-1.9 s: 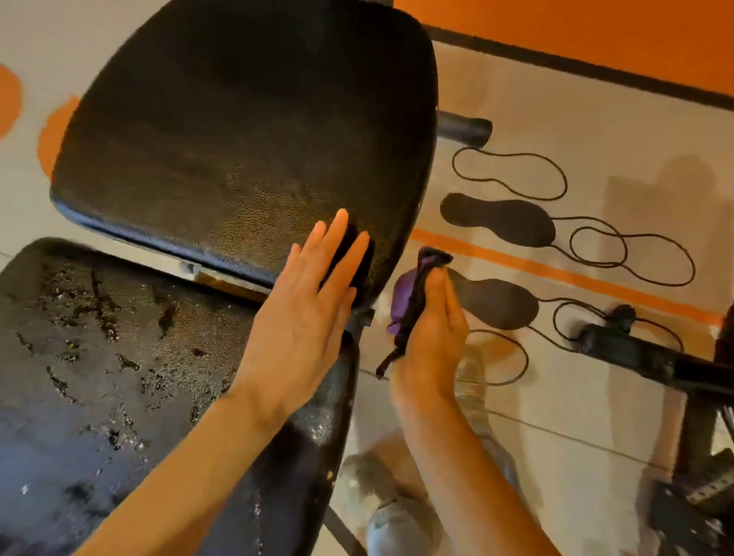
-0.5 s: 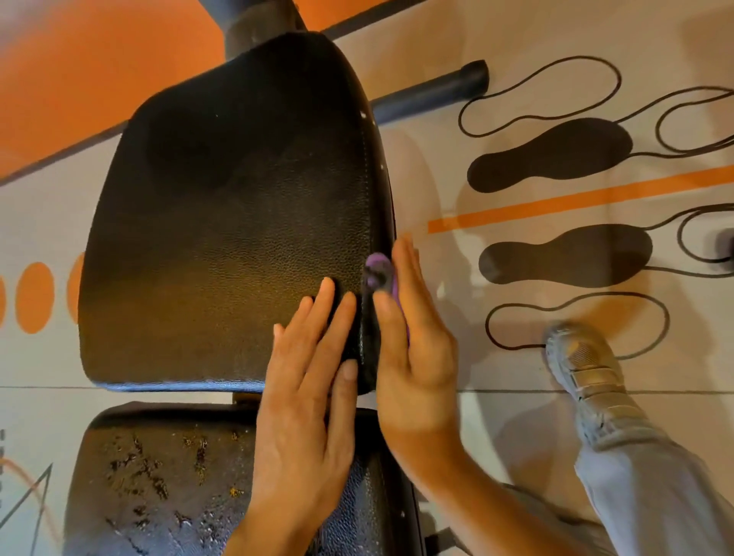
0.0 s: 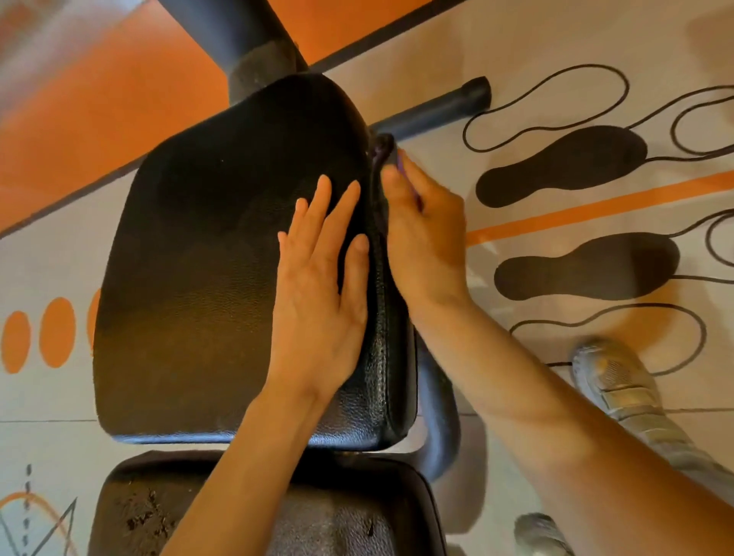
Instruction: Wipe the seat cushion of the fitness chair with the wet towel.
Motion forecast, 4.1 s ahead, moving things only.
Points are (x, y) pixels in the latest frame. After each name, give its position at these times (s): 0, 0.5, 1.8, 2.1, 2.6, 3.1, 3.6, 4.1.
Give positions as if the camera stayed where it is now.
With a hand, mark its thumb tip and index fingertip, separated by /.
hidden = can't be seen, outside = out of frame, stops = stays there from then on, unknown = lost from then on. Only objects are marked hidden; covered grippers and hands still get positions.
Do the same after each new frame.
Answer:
purple and black towel: (385, 155) (388, 240) (354, 106) (341, 104) (306, 67) (302, 62) (302, 23) (273, 60)
left hand: (360, 237)/(351, 182) (356, 238)/(352, 182) (314, 167)/(307, 130) (315, 169)/(307, 127) (317, 167)/(307, 124) (317, 169)/(308, 130) (318, 173)/(309, 134) (287, 156)/(271, 126)
right hand: (395, 170)/(372, 156) (387, 260)/(393, 209) (354, 110)/(349, 82) (337, 112)/(333, 84) (307, 58)/(302, 68) (304, 57)/(297, 62) (303, 23)/(284, 31) (264, 41)/(265, 52)

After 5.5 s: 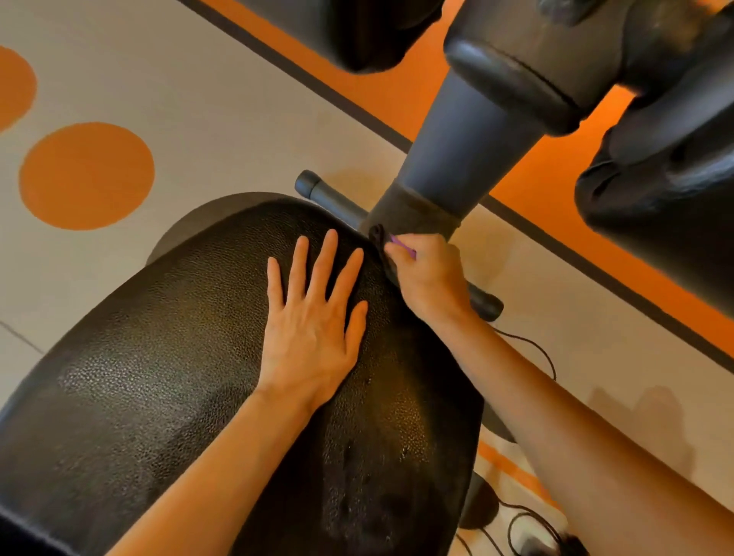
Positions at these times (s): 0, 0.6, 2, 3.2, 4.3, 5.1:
purple and black towel: (384, 245) (339, 211) (186, 224) (154, 247) (63, 322) (70, 295)
left hand: (364, 301)/(353, 250) (258, 303)/(224, 253) (149, 325)/(121, 292) (151, 326)/(114, 290) (76, 411)/(5, 375) (39, 420)/outside
right hand: (393, 236)/(393, 267) (339, 210)/(335, 231) (180, 212)/(188, 230) (155, 238)/(158, 248) (82, 316)/(57, 306) (79, 291)/(40, 275)

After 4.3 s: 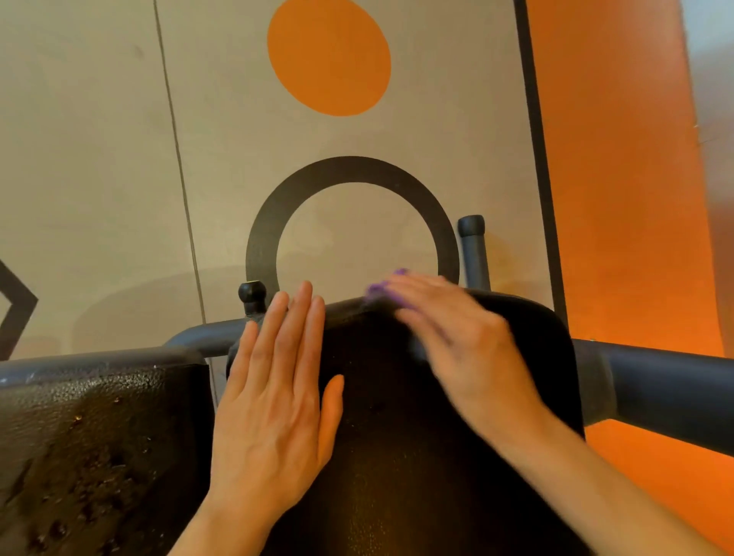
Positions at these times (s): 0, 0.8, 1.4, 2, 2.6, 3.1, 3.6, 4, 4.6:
purple and black towel: (387, 297) (425, 296) (256, 334) (290, 310) (136, 356) outside (49, 358) (55, 356) outside
left hand: (337, 371)/(312, 292) (333, 373)/(302, 291) (115, 404)/(60, 323) (113, 402)/(53, 321) outside outside outside outside outside
right hand: (411, 312)/(390, 278) (433, 299)/(424, 264) (273, 346)/(265, 322) (287, 304)/(284, 303) (141, 359)/(119, 330) outside (43, 379)/(58, 350) (43, 364)/(54, 347) outside

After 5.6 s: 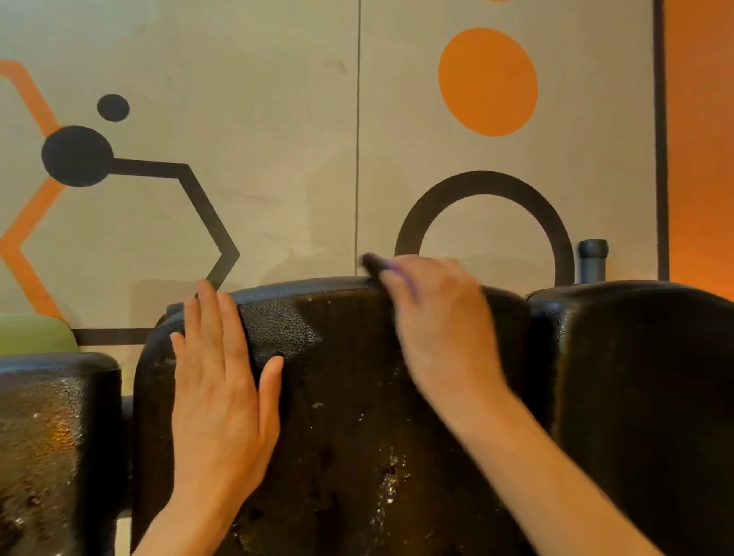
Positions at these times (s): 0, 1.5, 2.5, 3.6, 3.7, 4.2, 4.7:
purple and black towel: (381, 269) (325, 270) (183, 307) (583, 351) (574, 343) (500, 433) (511, 341)
left hand: (276, 348)/(220, 283) (223, 418)/(164, 349) (230, 416)/(170, 360) (392, 423)/(383, 349) (397, 419)/(383, 346) (399, 418)/(383, 345) (402, 416)/(384, 344)
right hand: (385, 267)/(376, 262) (317, 259)/(320, 268) (181, 299)/(182, 302) (600, 355)/(604, 318) (584, 352)/(602, 317) (477, 464)/(511, 418) (497, 366)/(524, 322)

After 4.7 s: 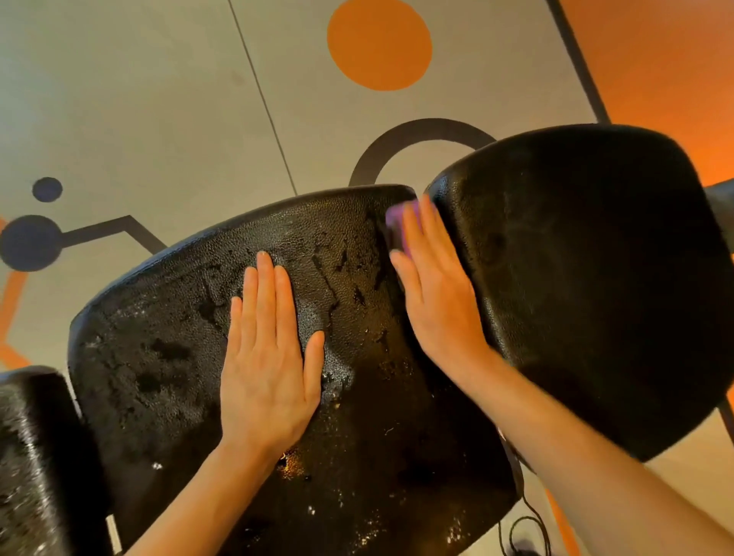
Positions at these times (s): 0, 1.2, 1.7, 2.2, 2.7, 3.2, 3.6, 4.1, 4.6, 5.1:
purple and black towel: (400, 225) (356, 197) (338, 230) (355, 333) (335, 284) (356, 246) (419, 320) (394, 463) (462, 405) (385, 514)
left hand: (318, 325)/(277, 265) (318, 324)/(277, 265) (316, 326)/(276, 265) (299, 328)/(270, 266) (288, 398)/(259, 336) (291, 398)/(261, 338) (301, 409)/(281, 347) stops
right hand: (393, 250)/(409, 205) (340, 231)/(344, 181) (336, 267)/(341, 211) (358, 378)/(346, 322) (325, 324)/(326, 266) (342, 274)/(364, 222) (401, 342)/(443, 306) (363, 496)/(403, 445) (447, 425)/(488, 396) (352, 542)/(399, 497)

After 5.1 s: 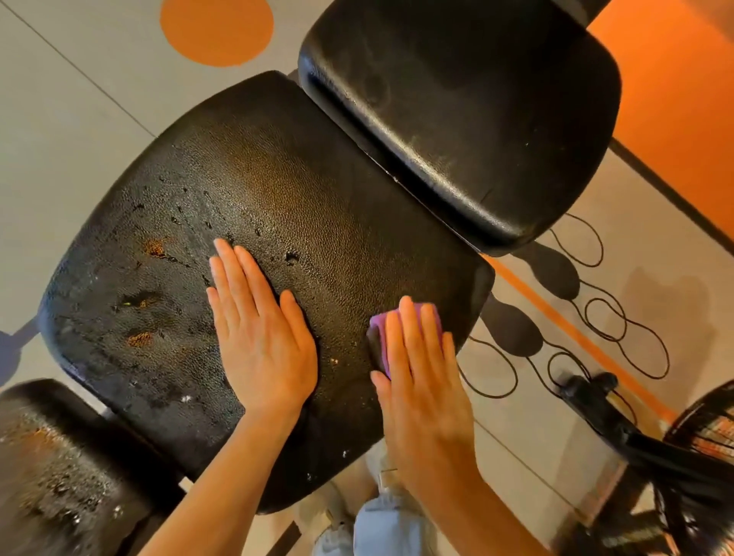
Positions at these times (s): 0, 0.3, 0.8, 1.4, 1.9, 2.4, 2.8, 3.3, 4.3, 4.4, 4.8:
purple and black towel: (395, 332) (407, 315) (414, 333) (427, 311) (334, 388) (289, 263) (249, 245) (222, 227) (161, 173) (168, 137) (146, 145)
left hand: (278, 291)/(232, 250) (277, 291)/(232, 250) (279, 291)/(232, 251) (278, 289)/(229, 248) (222, 361)/(172, 325) (221, 367)/(168, 330) (223, 368)/(169, 331) (225, 367)/(169, 330) (213, 369)/(151, 338) stops
right hand: (379, 367)/(399, 315) (393, 344)/(419, 296) (401, 358)/(421, 313) (411, 338)/(443, 297) (328, 427)/(342, 362) (294, 299)/(289, 245) (248, 280)/(253, 219) (236, 262)/(222, 201) (184, 193)/(155, 138) (164, 174)/(163, 112) (144, 179)/(133, 115)

